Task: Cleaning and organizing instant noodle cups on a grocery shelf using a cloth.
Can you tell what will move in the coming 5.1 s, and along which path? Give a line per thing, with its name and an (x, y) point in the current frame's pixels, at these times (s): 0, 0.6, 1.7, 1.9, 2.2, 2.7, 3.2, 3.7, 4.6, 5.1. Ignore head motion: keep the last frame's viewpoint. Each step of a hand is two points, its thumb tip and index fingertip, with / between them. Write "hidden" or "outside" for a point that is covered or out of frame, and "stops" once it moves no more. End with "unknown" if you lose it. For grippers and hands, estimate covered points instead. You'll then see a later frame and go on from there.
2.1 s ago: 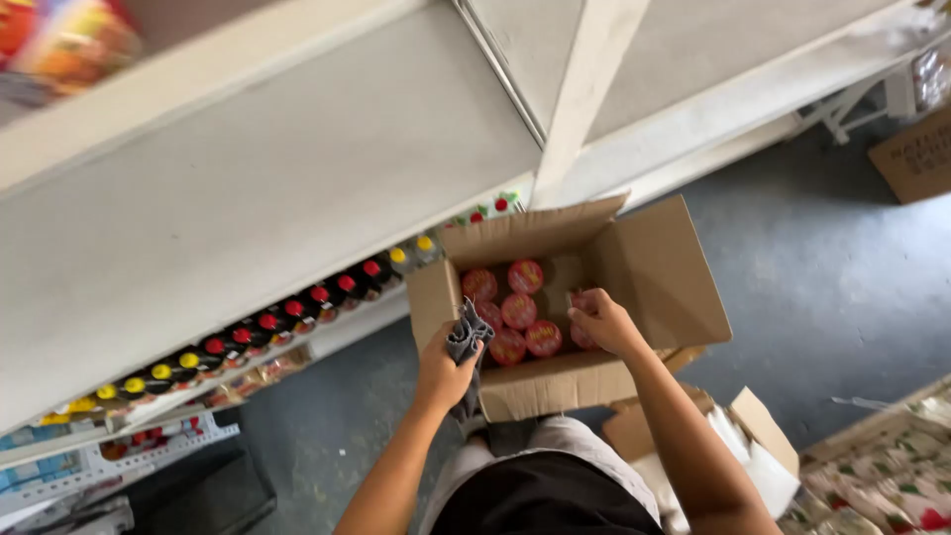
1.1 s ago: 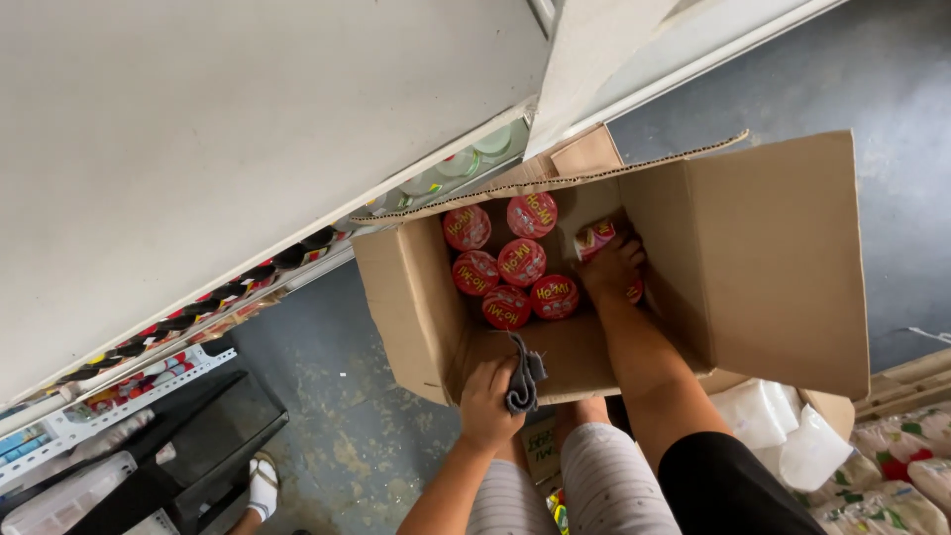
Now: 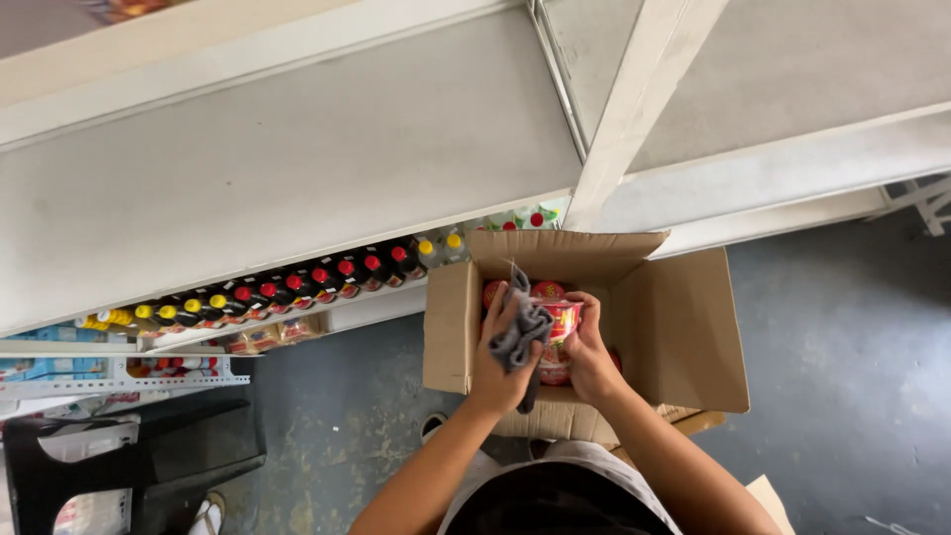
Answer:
gray cleaning cloth: (519, 330) (494, 330) (513, 357) (495, 353) (508, 349) (498, 371) (523, 382) (588, 360) (591, 407) (575, 361)
red Ho-Mi noodle cup: (557, 322) (555, 338) (567, 335) (561, 341) (553, 323) (557, 367) (593, 329) (599, 345) (587, 329) (587, 367)
left hand: (538, 340)/(515, 291) (512, 326)/(522, 300) (535, 360)/(530, 335) (503, 343)/(521, 320) (522, 342)/(516, 320) (494, 324)/(537, 319) (520, 328)/(554, 322) (602, 386)/(587, 336) (584, 437)/(607, 393) (571, 374)/(582, 325)
right hand: (573, 334)/(567, 293) (608, 322)/(567, 288) (574, 356)/(581, 304) (580, 341)/(572, 304) (595, 317)/(587, 284) (593, 439)/(562, 293) (570, 385)/(623, 283) (563, 362)/(596, 303) (576, 363)/(598, 290) (562, 396)/(575, 307)

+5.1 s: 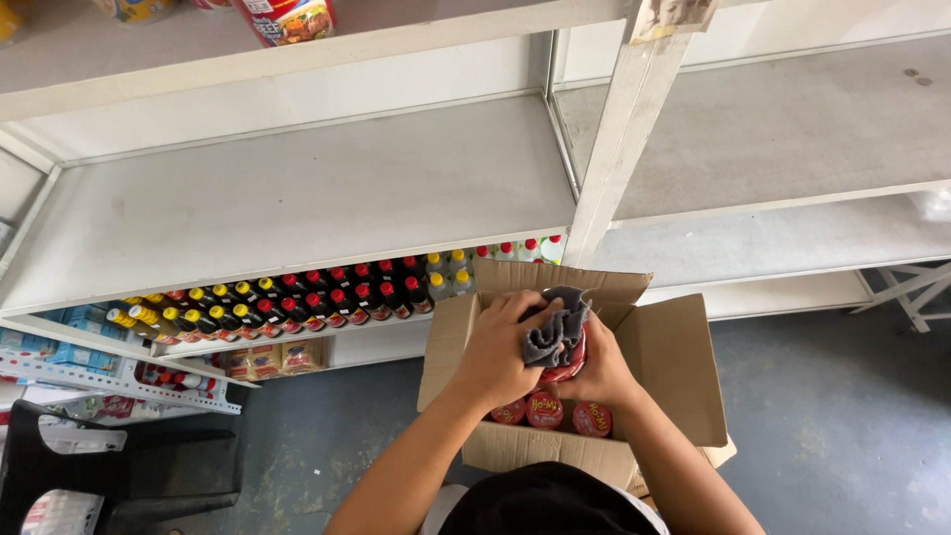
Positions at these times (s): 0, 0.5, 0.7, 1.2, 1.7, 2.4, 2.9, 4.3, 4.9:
gray cleaning cloth: (554, 331) (484, 311) (490, 320) (488, 318) (464, 316) (288, 255) (91, 72) (134, 60) (143, 58)
red Ho-Mi noodle cup: (566, 354) (554, 322) (560, 312) (546, 315) (520, 303) (330, 204) (118, 1) outside outside
left hand: (550, 344)/(560, 302) (487, 295)/(493, 291) (491, 300)/(498, 294) (498, 303)/(504, 297) (484, 307)/(476, 292) (326, 261)/(284, 221) (137, 70)/(62, 16) (151, 51)/outside (167, 62)/outside
right hand: (544, 380)/(558, 303) (595, 300)/(565, 291) (613, 288)/(555, 290) (599, 293)/(546, 281) (558, 297)/(547, 280) (374, 255)/(383, 156) (203, 72)/outside (248, 66)/outside (294, 50)/outside

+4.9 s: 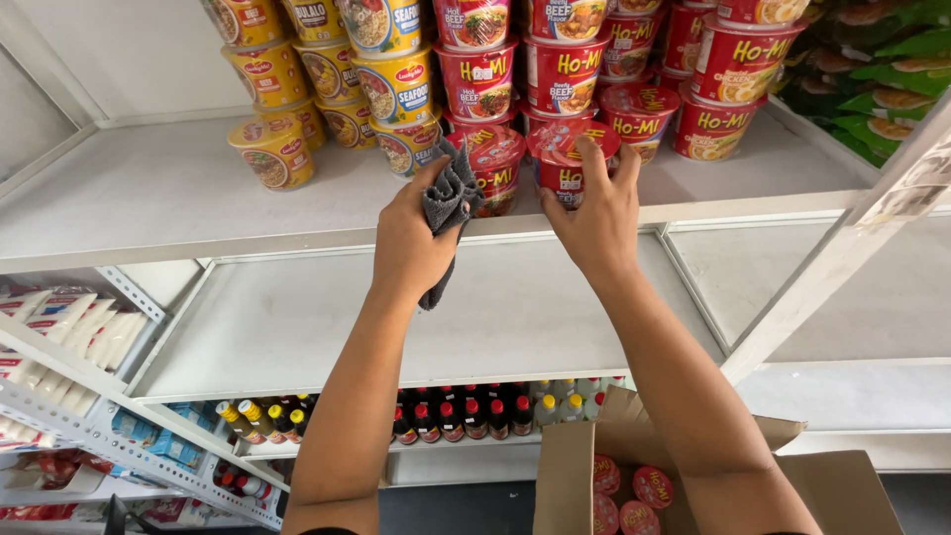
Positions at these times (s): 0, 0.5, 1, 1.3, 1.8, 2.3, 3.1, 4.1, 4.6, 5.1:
gray cleaning cloth: (449, 201) (446, 200) (432, 284) (550, 378) (639, 474) (640, 494) (643, 501) (646, 449) (663, 463) (645, 440)
red Ho-Mi noodle cup: outside outside outside outside outside (697, 525) (681, 493) (697, 481) (690, 413) (690, 427)
left hand: (465, 204)/(447, 156) (464, 201)/(443, 153) (452, 284)/(410, 252) (564, 393)/(540, 355) (635, 486)/(634, 461) (633, 511)/(634, 483) (640, 515)/(637, 487) (658, 449)/(659, 441) (629, 422)/(667, 416) (639, 424)/(643, 413)
right hand: (547, 194)/(581, 137) (548, 194)/(581, 139) (633, 253)/(726, 231) (679, 378)/(731, 369) (707, 524)/outside (673, 534)/(690, 522) (667, 504)/(691, 480) (735, 477)/(691, 422) (712, 434)/(716, 376) (701, 455)/(708, 402)

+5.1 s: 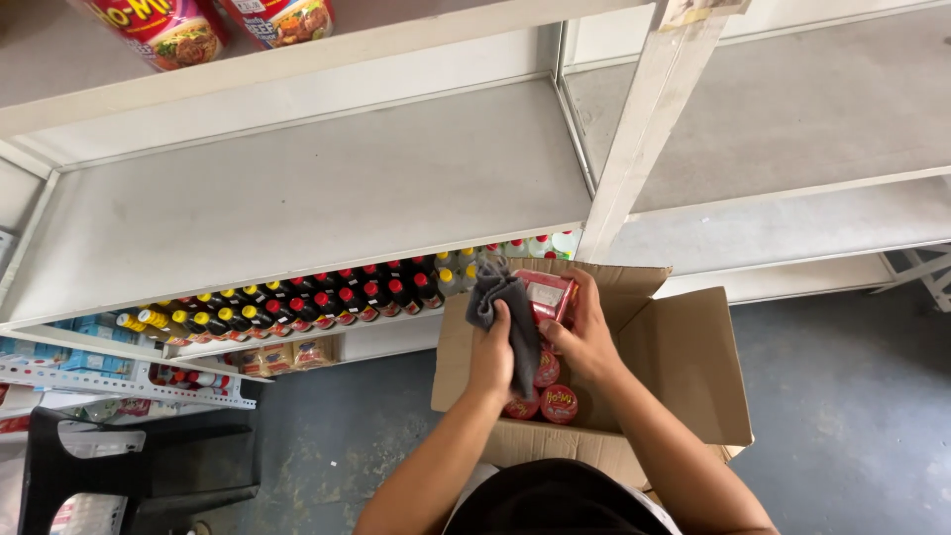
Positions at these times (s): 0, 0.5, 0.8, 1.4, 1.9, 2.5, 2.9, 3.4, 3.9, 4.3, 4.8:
gray cleaning cloth: (505, 315) (500, 340) (497, 343) (478, 310) (543, 307) (520, 310) (517, 316) (411, 299) (319, 284) (200, 247) outside
red Ho-Mi noodle cup: (542, 299) (539, 319) (530, 305) (555, 296) (549, 330) (547, 329) (542, 318) (474, 292) (366, 269) (240, 206) outside
left hand: (494, 300)/(510, 289) (493, 301)/(521, 302) (489, 299)/(520, 293) (465, 292)/(479, 283) (549, 321)/(543, 283) (523, 327)/(523, 289) (508, 330)/(515, 297) (412, 290)/(414, 274) (346, 295)/(338, 262) (244, 253)/(216, 205) (120, 4)/outside
right hand: (546, 324)/(565, 272) (570, 305)/(556, 269) (558, 341)/(554, 262) (547, 325)/(595, 249) (527, 360)/(576, 269) (540, 367)/(583, 270) (522, 357)/(574, 261) (518, 270)/(496, 250) (399, 281)/(416, 232) (291, 258)/(311, 182) outside

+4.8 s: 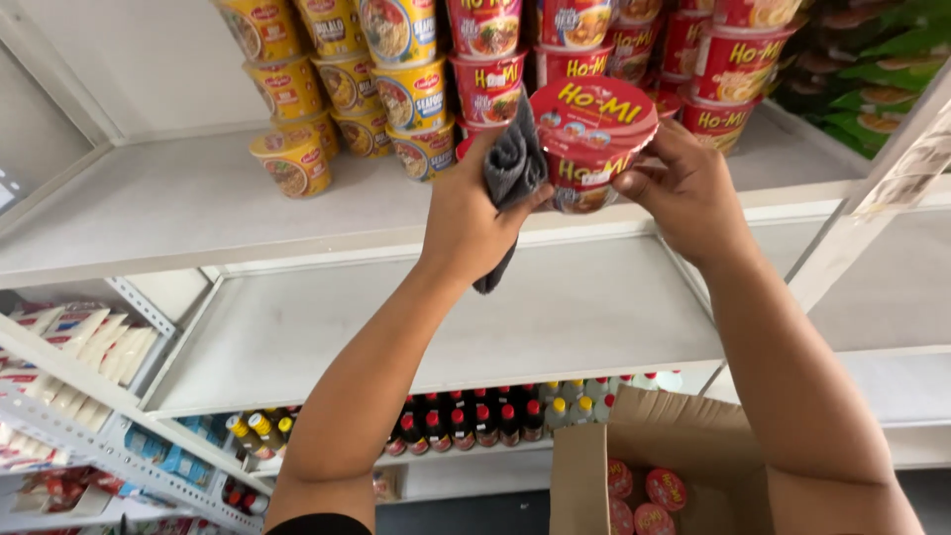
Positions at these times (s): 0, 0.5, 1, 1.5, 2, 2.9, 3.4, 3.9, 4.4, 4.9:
gray cleaning cloth: (511, 171) (531, 126) (532, 127) (528, 131) (550, 270) (631, 501) (618, 489) (614, 473) (612, 464) (718, 456)
red Ho-Mi noodle cup: (590, 141) (593, 111) (588, 114) (590, 116) (591, 97) hidden hidden hidden hidden hidden
red Ho-Mi noodle cup: outside outside outside outside outside outside outside (651, 530) (672, 487) (723, 442)
left hand: (553, 186)/(518, 134) (561, 145)/(529, 106) (558, 147)/(522, 116) (555, 151)/(518, 122) (584, 280)/(553, 236) (614, 515)/(630, 487) (616, 499)/(622, 477) (615, 482)/(618, 461) (611, 470)/(615, 450) (736, 481)/(709, 431)
right hand: (610, 180)/(613, 131) (609, 133)/(609, 99) (605, 130)/(606, 93) (602, 144)/(621, 89) (741, 232)/(753, 209) outside/(698, 522) outside (640, 534)/(656, 513) (687, 503)/(672, 463) (725, 467)/(703, 433)

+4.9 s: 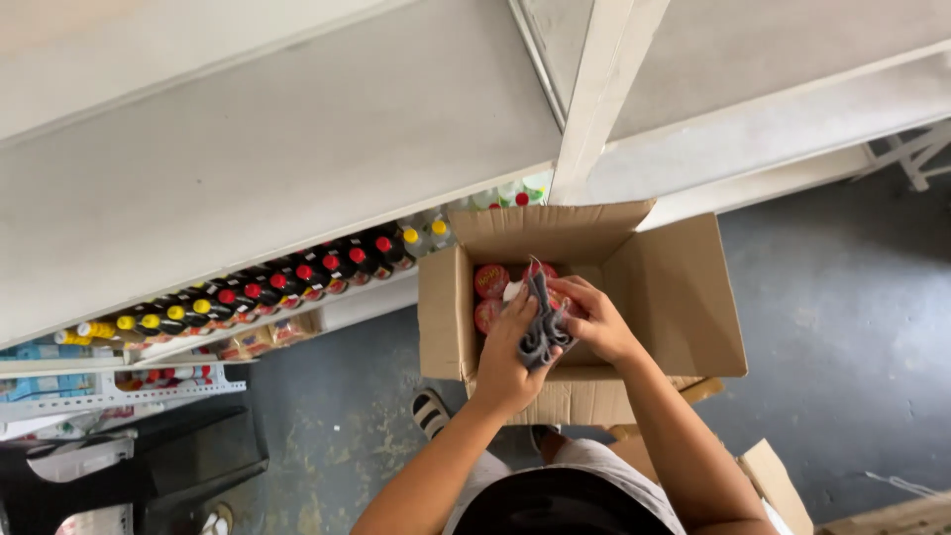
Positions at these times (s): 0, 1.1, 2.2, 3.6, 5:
gray cleaning cloth: (541, 324) (491, 329) (442, 314) (378, 354) outside
red Ho-Mi noodle cup: (553, 302) (502, 292) (514, 319) (504, 286) outside
left hand: (558, 347)/(532, 297) (456, 307)/(483, 301) (456, 310)/(455, 299) (386, 350)/(395, 331) outside
right hand: (559, 322)/(546, 282) (505, 327)/(529, 256) (512, 370)/(562, 250) (526, 286)/(519, 239) outside

